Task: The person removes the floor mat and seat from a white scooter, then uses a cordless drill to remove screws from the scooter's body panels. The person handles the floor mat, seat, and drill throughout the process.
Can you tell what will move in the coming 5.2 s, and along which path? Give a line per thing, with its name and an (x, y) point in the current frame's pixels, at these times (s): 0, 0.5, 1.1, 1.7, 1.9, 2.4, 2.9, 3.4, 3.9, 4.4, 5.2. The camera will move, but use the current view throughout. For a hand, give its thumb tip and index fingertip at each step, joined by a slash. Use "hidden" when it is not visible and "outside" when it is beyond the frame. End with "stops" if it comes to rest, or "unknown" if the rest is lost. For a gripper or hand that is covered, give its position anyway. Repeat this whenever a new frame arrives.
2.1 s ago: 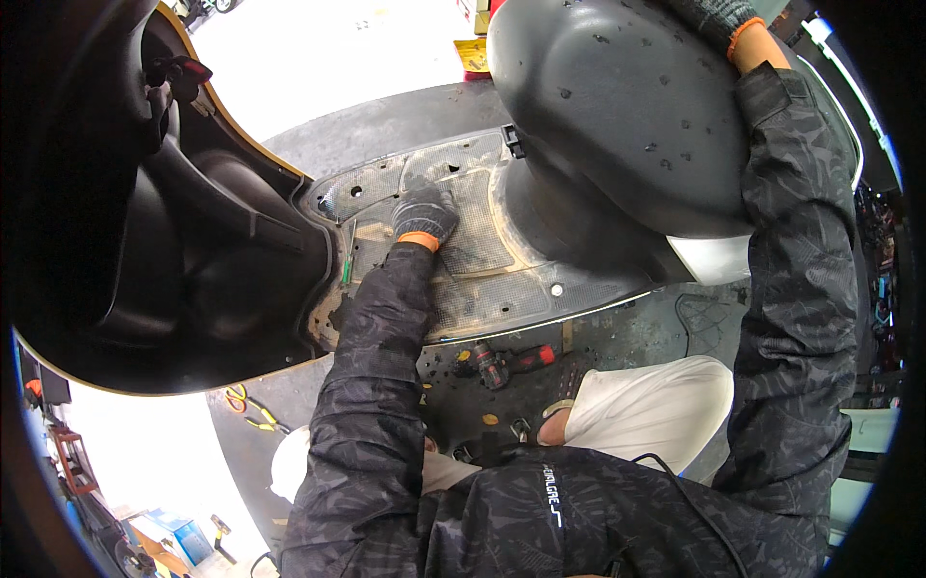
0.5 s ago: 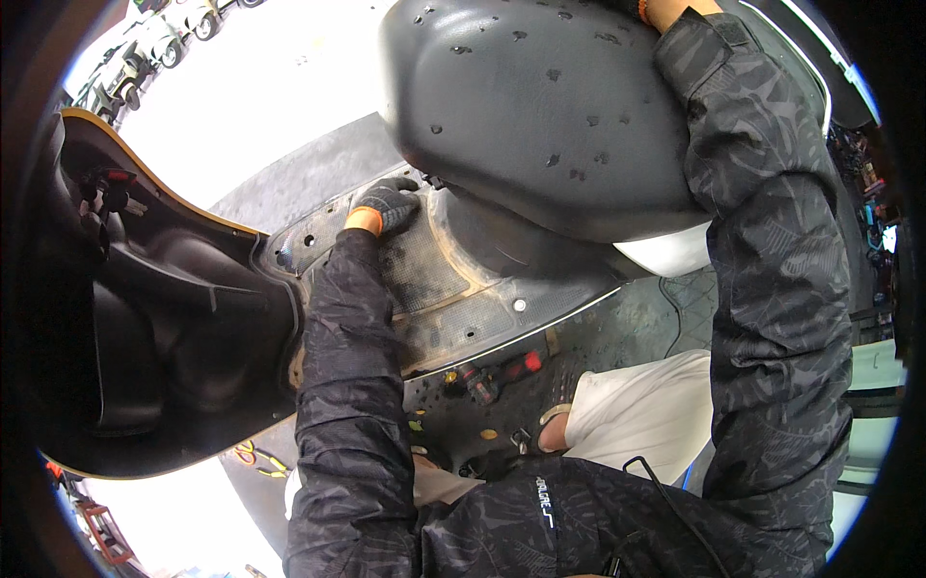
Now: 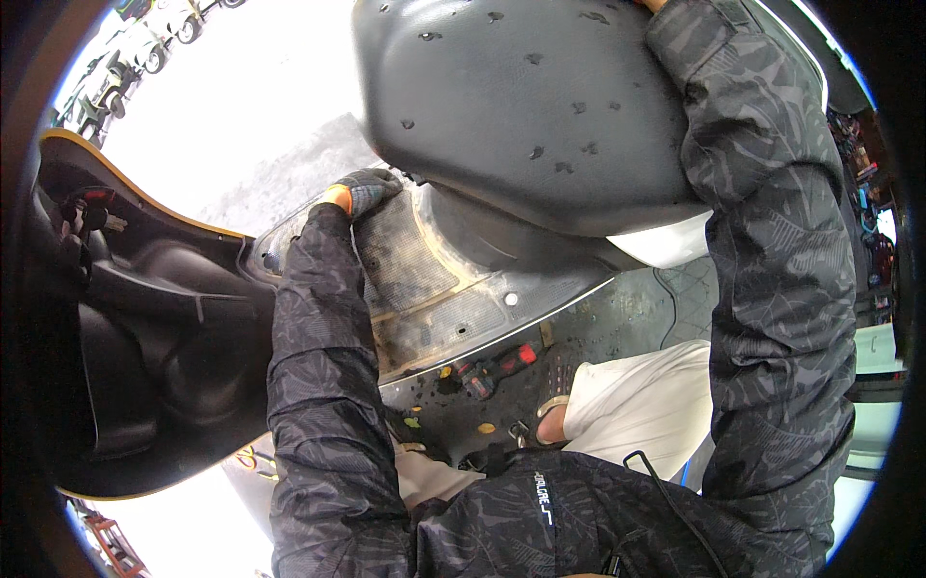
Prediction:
left hand: (394, 186)/(397, 187) (365, 167)/(369, 170) (320, 147)/(333, 146) (349, 201)/(333, 207) (375, 224)/(358, 224) (382, 232)/(365, 226) (388, 239)/(366, 214) (391, 238)/(368, 210) (237, 134)/(271, 144) (306, 161)/(332, 173) (417, 216)/(424, 217)

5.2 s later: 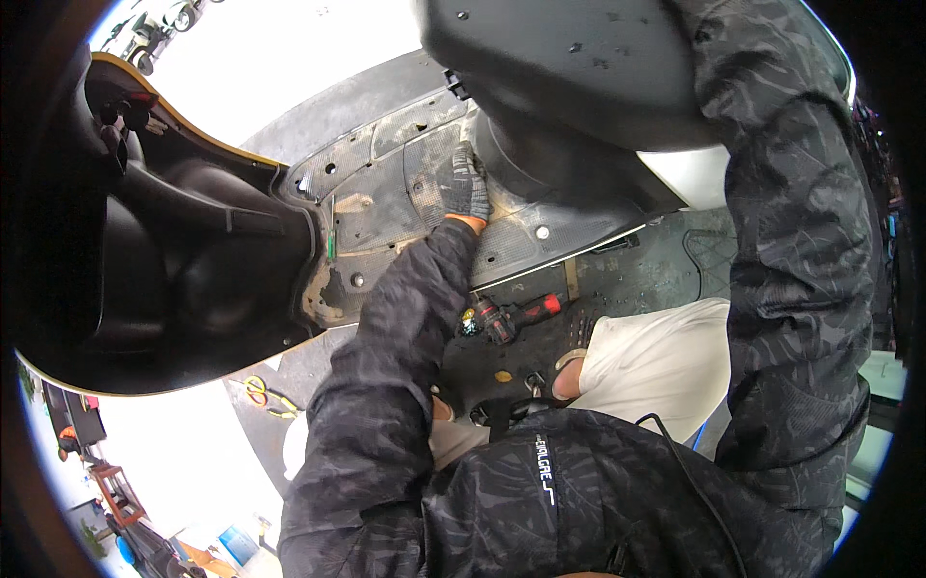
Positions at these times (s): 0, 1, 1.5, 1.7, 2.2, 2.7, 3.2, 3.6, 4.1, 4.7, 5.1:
red and black cordless drill: (505, 321) (505, 321) (505, 321) (505, 321) (505, 321) (505, 311) (517, 294) hidden hidden hidden (529, 301)
left hand: (456, 147)/(462, 150) (501, 109)/(495, 100) (497, 119)/(484, 108) (498, 157)/(478, 145) (282, 374)/(267, 343) (316, 397)/(303, 382) (226, 454)/(227, 437) (397, 445)/(393, 443) (348, 379)/(347, 382) (347, 382)/(344, 385) (279, 395)/(284, 386)

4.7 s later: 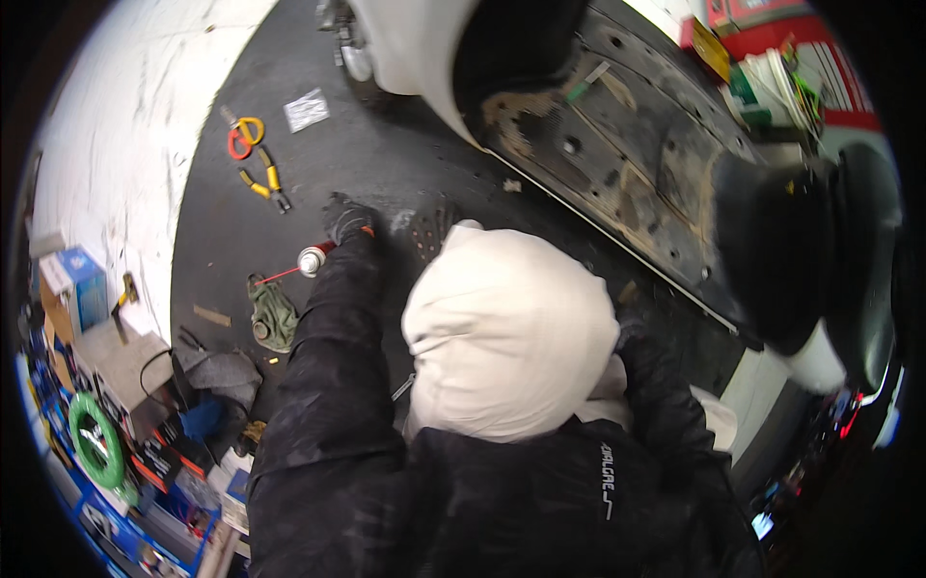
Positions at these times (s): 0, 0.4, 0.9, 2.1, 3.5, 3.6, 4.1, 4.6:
red and black cordless drill: hidden (603, 291) (583, 283) (608, 320) (791, 402) (793, 402) (772, 394) (777, 400)
small silver screw: hidden hidden hidden hidden (694, 155) (697, 157) (703, 166) (691, 184)
left hand: (350, 204)/(342, 204) (327, 163)/(337, 157) (548, 143)/(539, 117) (560, 24)/(553, 21) (695, 150)/(695, 117) (697, 150)/(698, 119) (701, 163)/(705, 141) (690, 174)/(695, 159)
right hand: (593, 318)/(601, 314) (592, 302)/(599, 301) (560, 274)/(562, 260) (573, 322)/(573, 313) (702, 357)/(688, 329) (709, 355)/(695, 329) (653, 364)/(667, 336) (659, 373)/(673, 351)

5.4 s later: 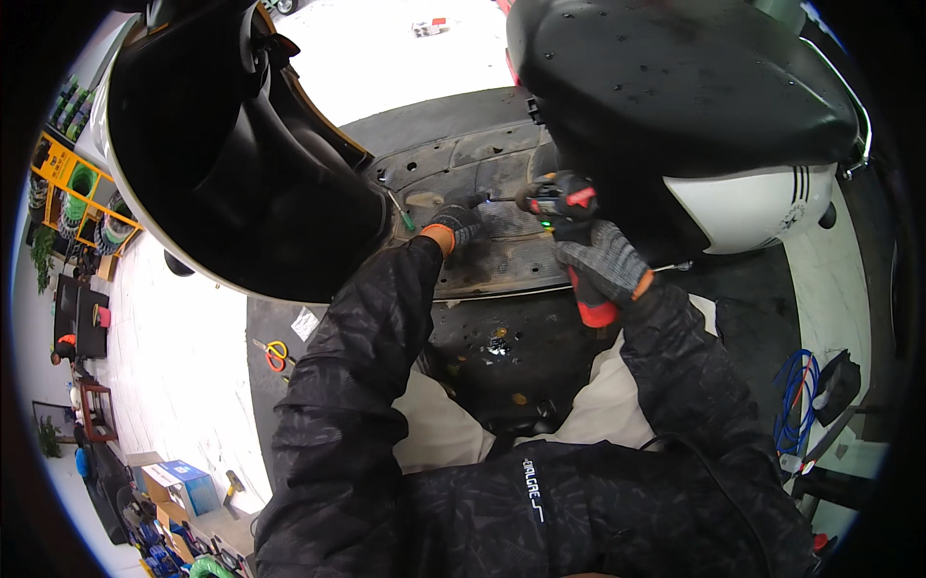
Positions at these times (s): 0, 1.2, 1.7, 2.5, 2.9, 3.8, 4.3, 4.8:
red and black cordless drill: (567, 214) (500, 152) (498, 160) (508, 158) (507, 158) (599, 44) outside (333, 2)
left hand: (478, 222)/(482, 198) (463, 89)/(471, 89) (468, 91)/(473, 92) (477, 91)/(480, 94) (475, 92)/(482, 95) (346, 71)/(366, 34) (151, 83)/(115, 81) (150, 116)/(105, 116)
right hand: (559, 259)/(557, 244) (470, 172)/(475, 160) (467, 175)/(479, 162) (476, 168)/(481, 162) (479, 167)/(484, 157) (619, 137)/(599, 57) outside (287, 49)/(293, 40)

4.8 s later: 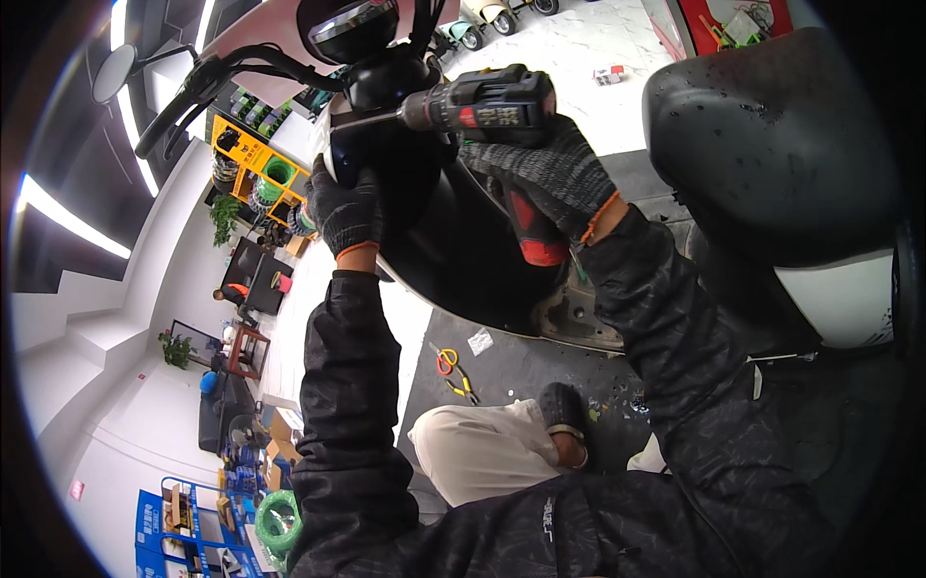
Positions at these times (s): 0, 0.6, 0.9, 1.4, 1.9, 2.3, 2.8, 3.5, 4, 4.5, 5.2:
red and black cordless drill: (495, 118) (490, 148) (493, 145) (499, 140) (504, 133) (504, 135) (507, 131) (504, 130) (499, 124) (493, 114) (499, 112)
right hand: (468, 159)/(473, 143) (467, 192)/(474, 171) (472, 187)/(480, 171) (478, 184)/(485, 168) (492, 179)/(489, 158) (492, 179)/(488, 164) (493, 174)/(489, 157) (493, 167)/(489, 154) (481, 166)/(485, 156) (485, 146)/(473, 145) (487, 154)/(472, 144)

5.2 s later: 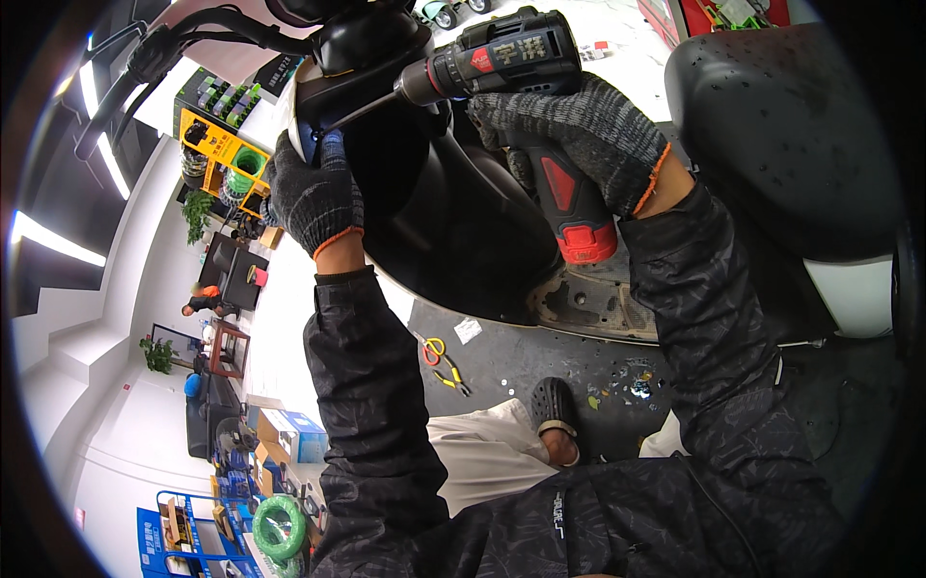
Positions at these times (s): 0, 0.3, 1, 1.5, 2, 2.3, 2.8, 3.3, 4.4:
red and black cordless drill: (509, 69) (514, 67) (522, 70) (648, 132) (722, 267) (688, 293) (567, 319) (560, 321) (562, 300)
left hand: (330, 133)/(290, 136) (328, 133)/(289, 137) (337, 146)/(282, 146) (385, 215)/(399, 196) (564, 265)/(569, 260) (566, 289)/(570, 290) (467, 297)/(486, 305) (455, 289)/(478, 295) (475, 277)/(490, 308)
right hand: (496, 118)/(474, 108) (500, 115)/(481, 108) (504, 112)/(493, 111) (660, 194)/(632, 176) (705, 303)/(709, 261) (671, 327)/(675, 308) (545, 356)/(551, 321) (538, 358)/(538, 333) (567, 321)/(552, 323)

